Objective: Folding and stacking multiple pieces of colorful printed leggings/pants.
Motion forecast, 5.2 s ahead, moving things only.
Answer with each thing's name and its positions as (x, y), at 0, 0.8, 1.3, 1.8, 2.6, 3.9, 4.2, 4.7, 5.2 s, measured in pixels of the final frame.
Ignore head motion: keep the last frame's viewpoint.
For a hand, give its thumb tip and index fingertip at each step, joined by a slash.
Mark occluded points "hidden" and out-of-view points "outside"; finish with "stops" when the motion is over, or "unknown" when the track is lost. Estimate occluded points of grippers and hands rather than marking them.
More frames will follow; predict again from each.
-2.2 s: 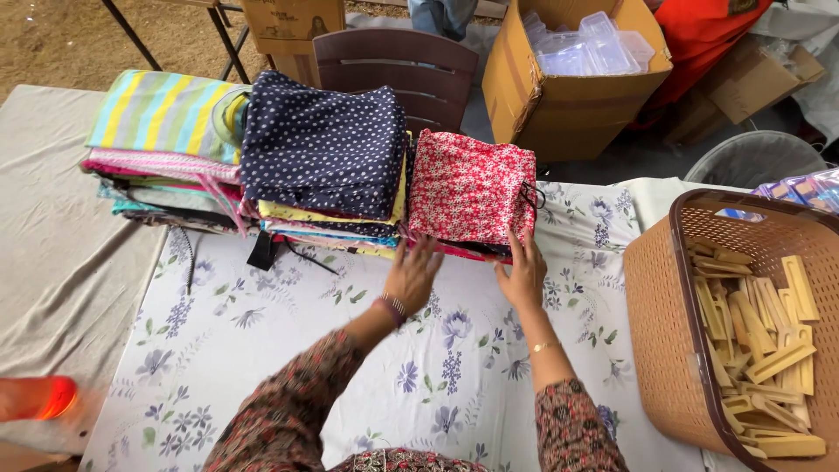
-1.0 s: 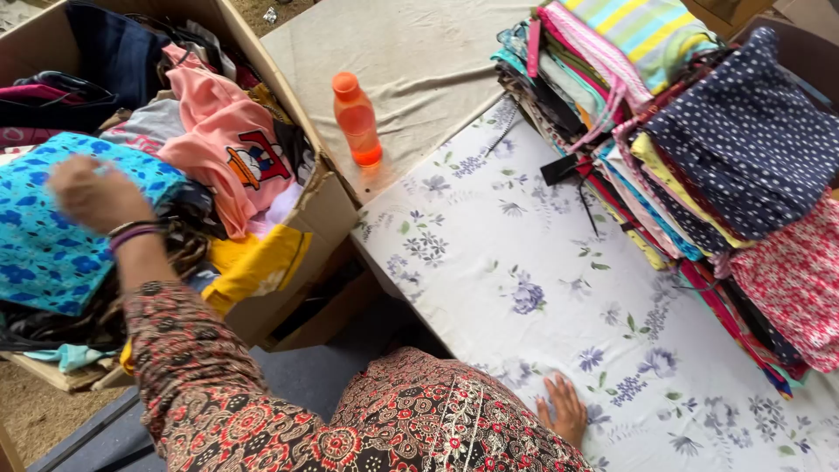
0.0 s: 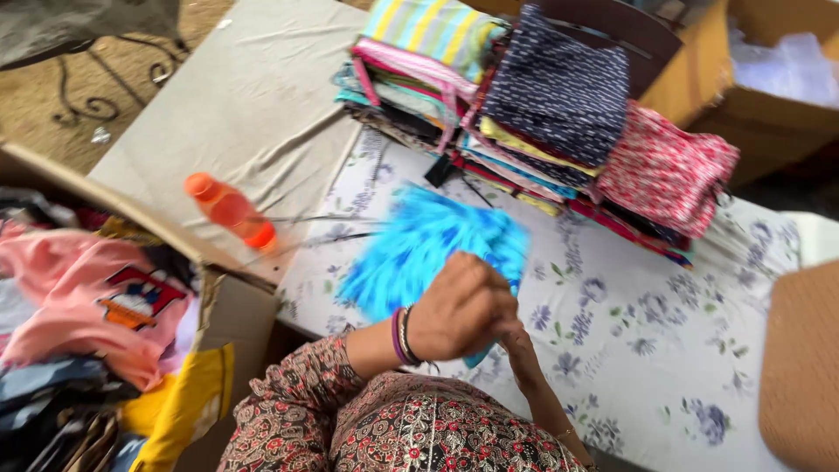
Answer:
turquoise pants with blue flowers: (426, 256) (643, 330) (536, 281) (538, 279) (530, 281) (503, 272) (501, 278) (551, 236) (564, 221)
left hand: (514, 321)/(510, 304) (512, 316)/(508, 292) (414, 285)/(416, 287) (416, 254)/(419, 234) (427, 226)/(427, 215) (337, 242)/(335, 233) (359, 247)/(355, 251) (431, 177)/(436, 174) (518, 143)/(524, 126)
right hand: (502, 326)/(492, 315) (536, 314)/(548, 283) (528, 315)/(542, 284) (544, 315)/(548, 300) (545, 315)/(549, 306) (600, 319)/(596, 325) (580, 296)/(578, 304) (585, 296)/(626, 291) (531, 283)/(541, 271)

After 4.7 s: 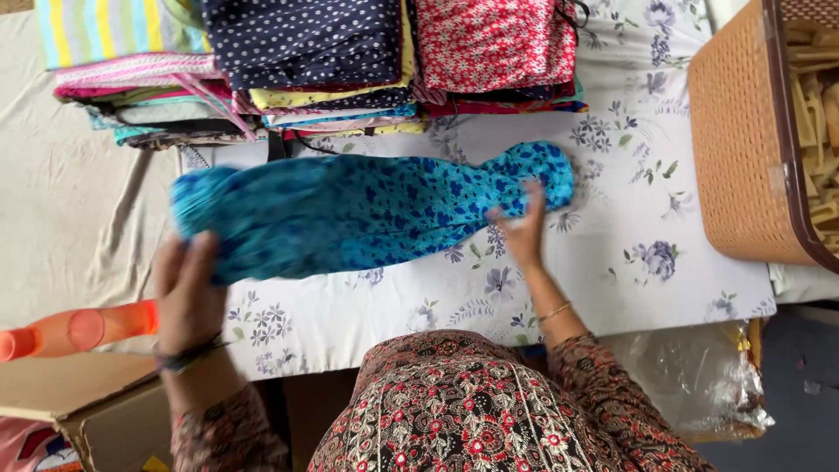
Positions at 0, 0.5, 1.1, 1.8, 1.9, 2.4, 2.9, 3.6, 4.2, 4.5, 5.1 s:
turquoise pants with blue flowers: (380, 210) (351, 212) (317, 238) (361, 229) (392, 238) (363, 211) (359, 243) (348, 221) (414, 240) (443, 220) (417, 243)
left hand: (193, 244)/(201, 234) (139, 235)/(148, 197) (30, 267)/(44, 254) (70, 236)/(56, 221) (135, 212)/(127, 196) (184, 241)/(168, 237) (419, 286)/(404, 251) (305, 224)/(310, 192) (374, 272)/(377, 264) (327, 277)/(323, 255) (341, 262)/(345, 252)
right hand: (491, 212)/(529, 184) (430, 233)/(432, 215) (460, 239)/(454, 236) (597, 192)/(595, 183) (612, 203)/(609, 193) (520, 241)/(518, 236) (454, 267)/(448, 262) (530, 223)/(520, 206) (615, 215)/(598, 204) (655, 186)/(632, 164) (521, 210)/(525, 181)

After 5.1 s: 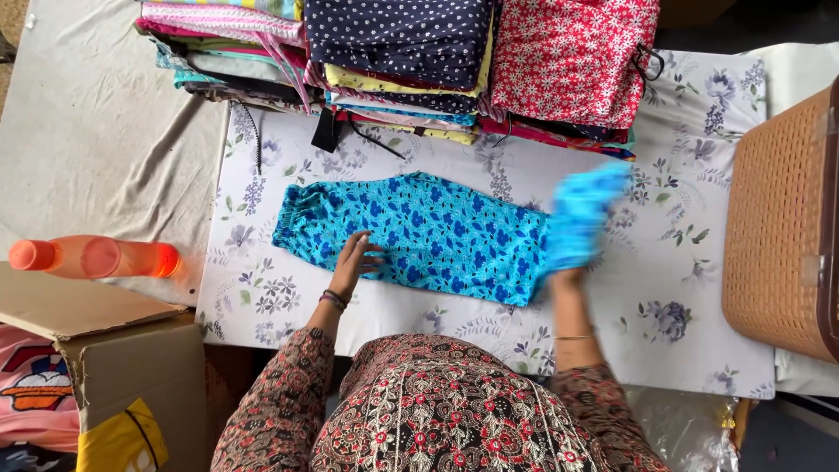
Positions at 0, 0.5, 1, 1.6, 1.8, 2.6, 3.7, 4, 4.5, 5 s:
turquoise pants with blue flowers: (446, 239) (410, 238) (472, 241) (423, 237) (426, 237) (423, 243) (494, 261) (488, 243) (495, 243) (595, 112)
left hand: (364, 240)/(367, 232) (377, 235)/(367, 211) (343, 238)/(331, 236) (357, 233)/(364, 241) (376, 244)/(361, 234) (374, 248)/(358, 234) (448, 240)/(441, 219) (414, 228)/(433, 231) (456, 249)/(451, 228) (529, 129)/(549, 60)
right hand: (556, 229)/(566, 203) (496, 263)/(528, 234) (576, 263)/(601, 220) (404, 289)/(416, 227) (449, 296)/(454, 258) (451, 300)/(457, 276) (497, 254)/(500, 225) (538, 253)/(546, 211) (534, 258)/(559, 234) (645, 140)/(681, 99)

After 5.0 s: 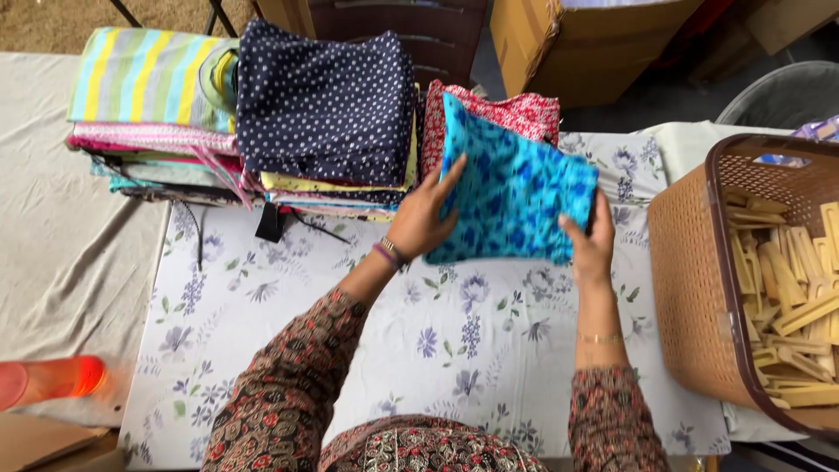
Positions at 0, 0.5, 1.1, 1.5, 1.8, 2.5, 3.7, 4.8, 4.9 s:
turquoise pants with blue flowers: (511, 194) (498, 133) (478, 137) stops
blue-grey camouflage pants: hidden hidden hidden hidden outside outside hidden (480, 308) (487, 311)
left hand: (454, 213)/(462, 155) (460, 163)/(459, 126) (420, 331)/(426, 289) (321, 411)/(303, 372) (215, 392)/(184, 375) outside outside (341, 369)/(334, 339) (331, 378)/(320, 349)
right hand: (557, 217)/(582, 180) (541, 164)/(571, 139) (489, 277)/(502, 245) (427, 379)/(422, 349) (434, 380)/(427, 353) (450, 361)/(444, 336) (367, 396)/(364, 376) (518, 319)/(531, 310) (493, 324)/(517, 311)

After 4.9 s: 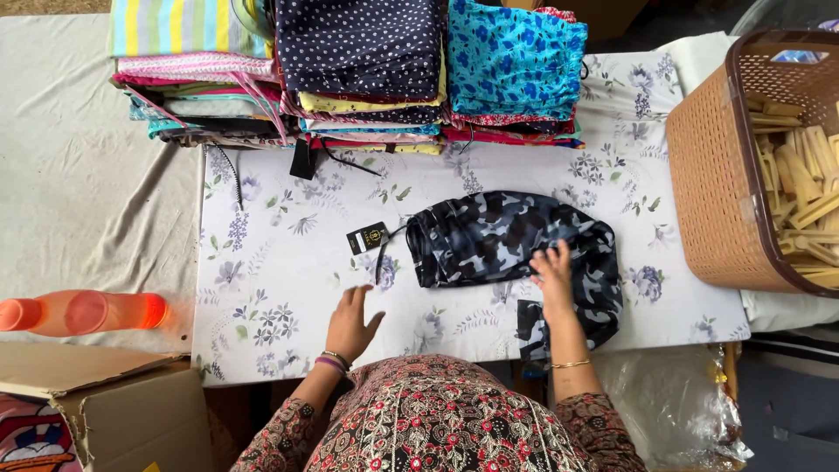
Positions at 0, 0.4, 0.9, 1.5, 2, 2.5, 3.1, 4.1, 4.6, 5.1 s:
blue-grey camouflage pants: (531, 240) (528, 242) (525, 245) (513, 277) (519, 281) (526, 280) (259, 322) (406, 230) (424, 241) (414, 255)
left hand: (386, 312)/(373, 285) (429, 287)/(413, 255) (424, 272)/(417, 268) (404, 293)/(397, 268) (428, 306)/(427, 283) (431, 285)/(421, 271) (31, 317)/(9, 315) (245, 280)/(242, 291) (255, 298)/(241, 304) (340, 262)/(332, 251)
right hand: (538, 252)/(559, 240) (462, 299)/(465, 271) (472, 268)/(473, 258) (433, 270)/(436, 259) (442, 296)/(439, 292) (455, 312)/(460, 296) (476, 343)/(475, 333) (593, 273)/(592, 259) (635, 232)/(636, 230) (593, 209)/(576, 192)

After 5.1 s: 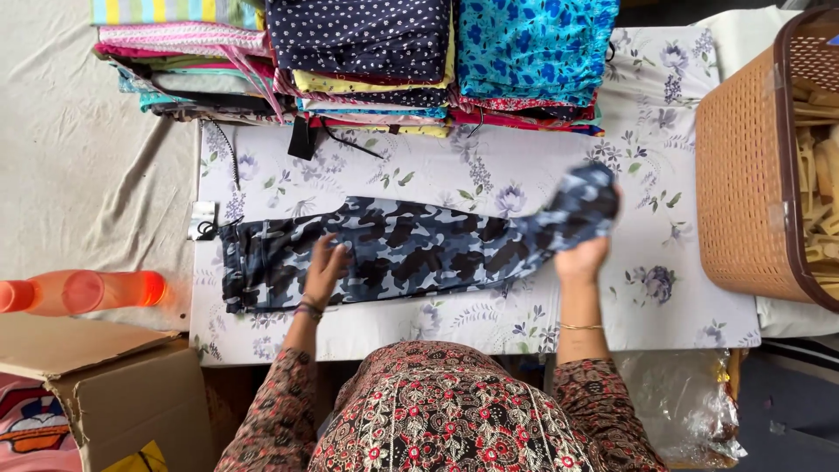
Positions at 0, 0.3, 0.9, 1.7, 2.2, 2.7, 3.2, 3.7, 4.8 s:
blue-grey camouflage pants: (413, 249) (360, 253) (352, 255) (388, 241) (411, 237) (407, 236) (431, 234) (442, 73) outside
left hand: (339, 248)/(331, 236) (343, 230)/(359, 231) (364, 281)/(309, 242) (353, 249)/(328, 236) (345, 234)/(367, 235) (358, 241)/(337, 238) (421, 232)/(427, 205) (350, 55)/(356, 26) (17, 380)/(13, 373)
right hand: (608, 209)/(591, 189) (408, 262)/(406, 216) (448, 219)/(448, 205) (497, 218)/(498, 212) (429, 242)/(429, 196) (437, 285)/(438, 255) (485, 242)/(488, 223) (513, 84)/(516, 55) (451, 273)/(450, 261)

